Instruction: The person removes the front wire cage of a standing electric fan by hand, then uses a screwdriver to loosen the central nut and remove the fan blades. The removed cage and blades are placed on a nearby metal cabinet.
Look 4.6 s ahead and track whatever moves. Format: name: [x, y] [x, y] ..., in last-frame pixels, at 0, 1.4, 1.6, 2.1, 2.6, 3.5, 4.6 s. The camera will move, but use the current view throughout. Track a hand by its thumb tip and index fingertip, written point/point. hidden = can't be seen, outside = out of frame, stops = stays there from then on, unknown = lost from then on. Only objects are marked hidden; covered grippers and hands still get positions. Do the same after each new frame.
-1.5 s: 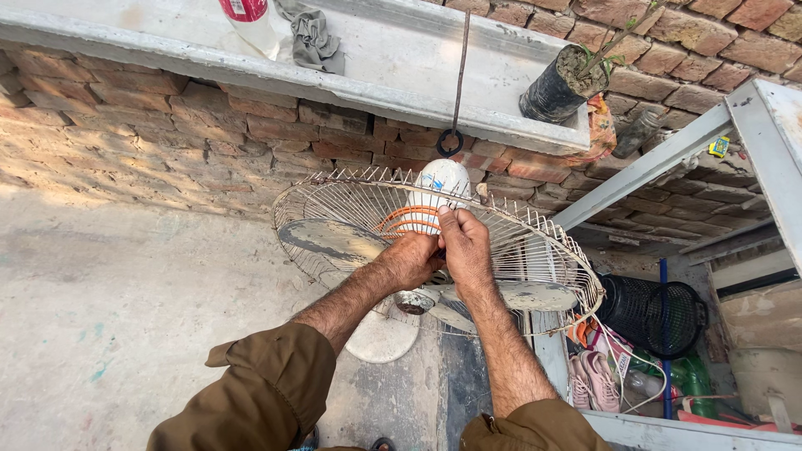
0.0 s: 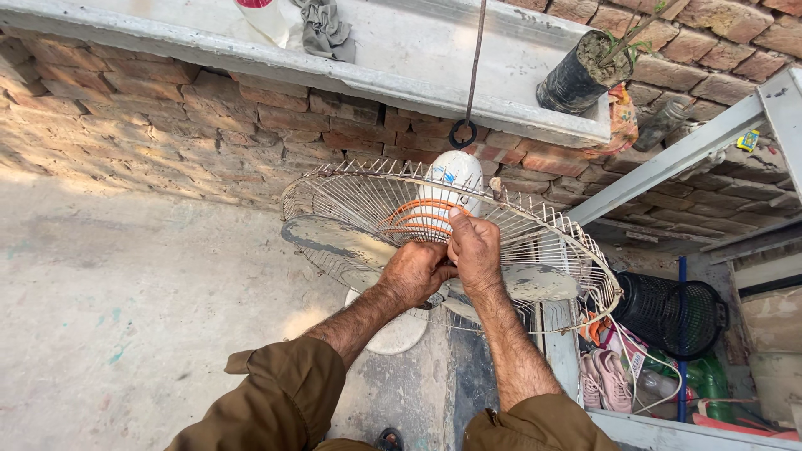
left hand: [459, 273]/[444, 267] [454, 251]/[453, 243] [460, 255]/[457, 240] [465, 260]/[457, 247] [455, 254]/[465, 240] [461, 257]/[465, 236] [461, 261]/[461, 247]
right hand: [456, 210]/[461, 244] [456, 246]/[460, 220] [460, 247]/[461, 224] [462, 246]/[463, 226] [463, 257]/[470, 230] [466, 254]/[471, 231] [461, 253]/[466, 239]

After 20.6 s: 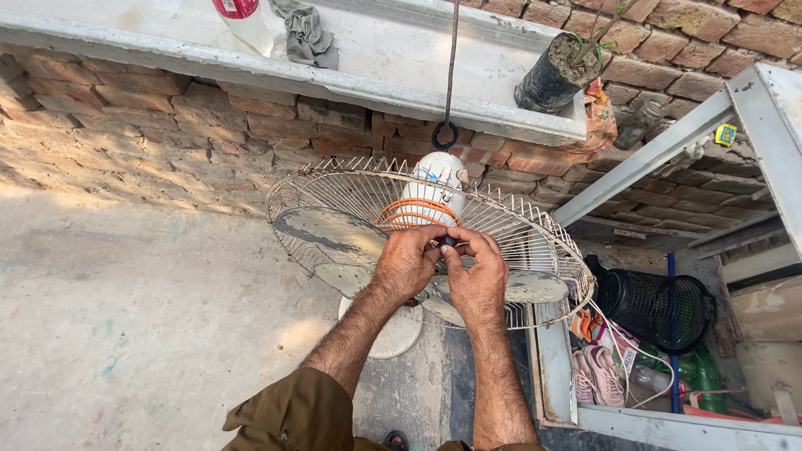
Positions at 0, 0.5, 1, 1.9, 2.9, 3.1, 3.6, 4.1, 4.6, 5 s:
purple-handled screwdriver: [449, 242] [449, 242] [445, 246] [448, 248] [446, 238] [451, 235] [471, 228] [501, 229] [569, 243] [686, 290]
left hand: [440, 248]/[447, 232] [440, 249]/[445, 232] [441, 257]/[438, 241] [440, 259]/[434, 252] [446, 255]/[436, 249] [450, 250]/[441, 244] [463, 247]/[462, 221] [488, 241]/[494, 216] [539, 247]/[553, 219] [630, 283]/[655, 254]
right hand: [445, 251]/[450, 232] [444, 251]/[450, 232] [446, 253]/[440, 235] [440, 253]/[449, 232] [447, 245]/[451, 231] [452, 241]/[456, 227] [480, 225]/[487, 208] [508, 224]/[523, 203] [559, 240]/[581, 216] [651, 288]/[677, 259]

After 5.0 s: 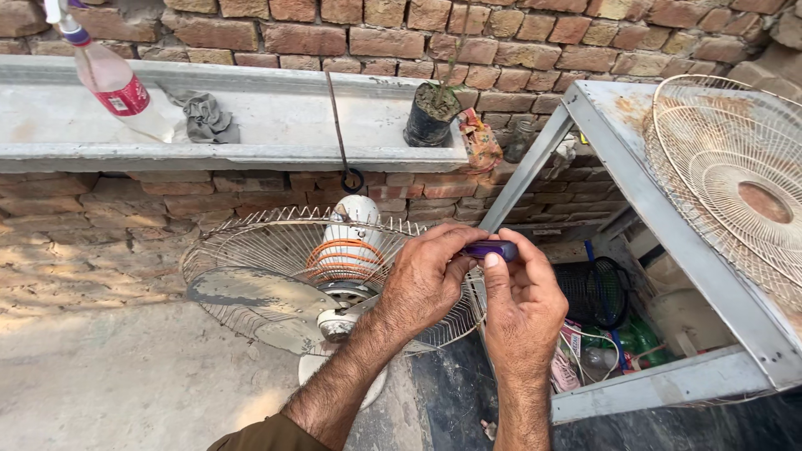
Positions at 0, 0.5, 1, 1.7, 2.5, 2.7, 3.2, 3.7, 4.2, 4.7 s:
purple-handled screwdriver: [486, 249] [611, 275] [739, 295] outside outside outside outside outside outside hidden
left hand: [475, 259]/[485, 232] [590, 277]/[614, 254] [723, 302]/[762, 276] outside [759, 370]/[791, 310] [750, 370]/[777, 312] [719, 355]/[741, 293] [643, 314]/[649, 265] [548, 297]/[548, 244] [431, 278]/[441, 254]
right hand: [488, 258]/[502, 232] [619, 288]/[630, 270] [730, 317]/[758, 304] outside [789, 362]/outside [792, 361]/outside [777, 345]/outside [658, 305]/[669, 295] [555, 281]/[555, 268] [444, 272]/[443, 269]

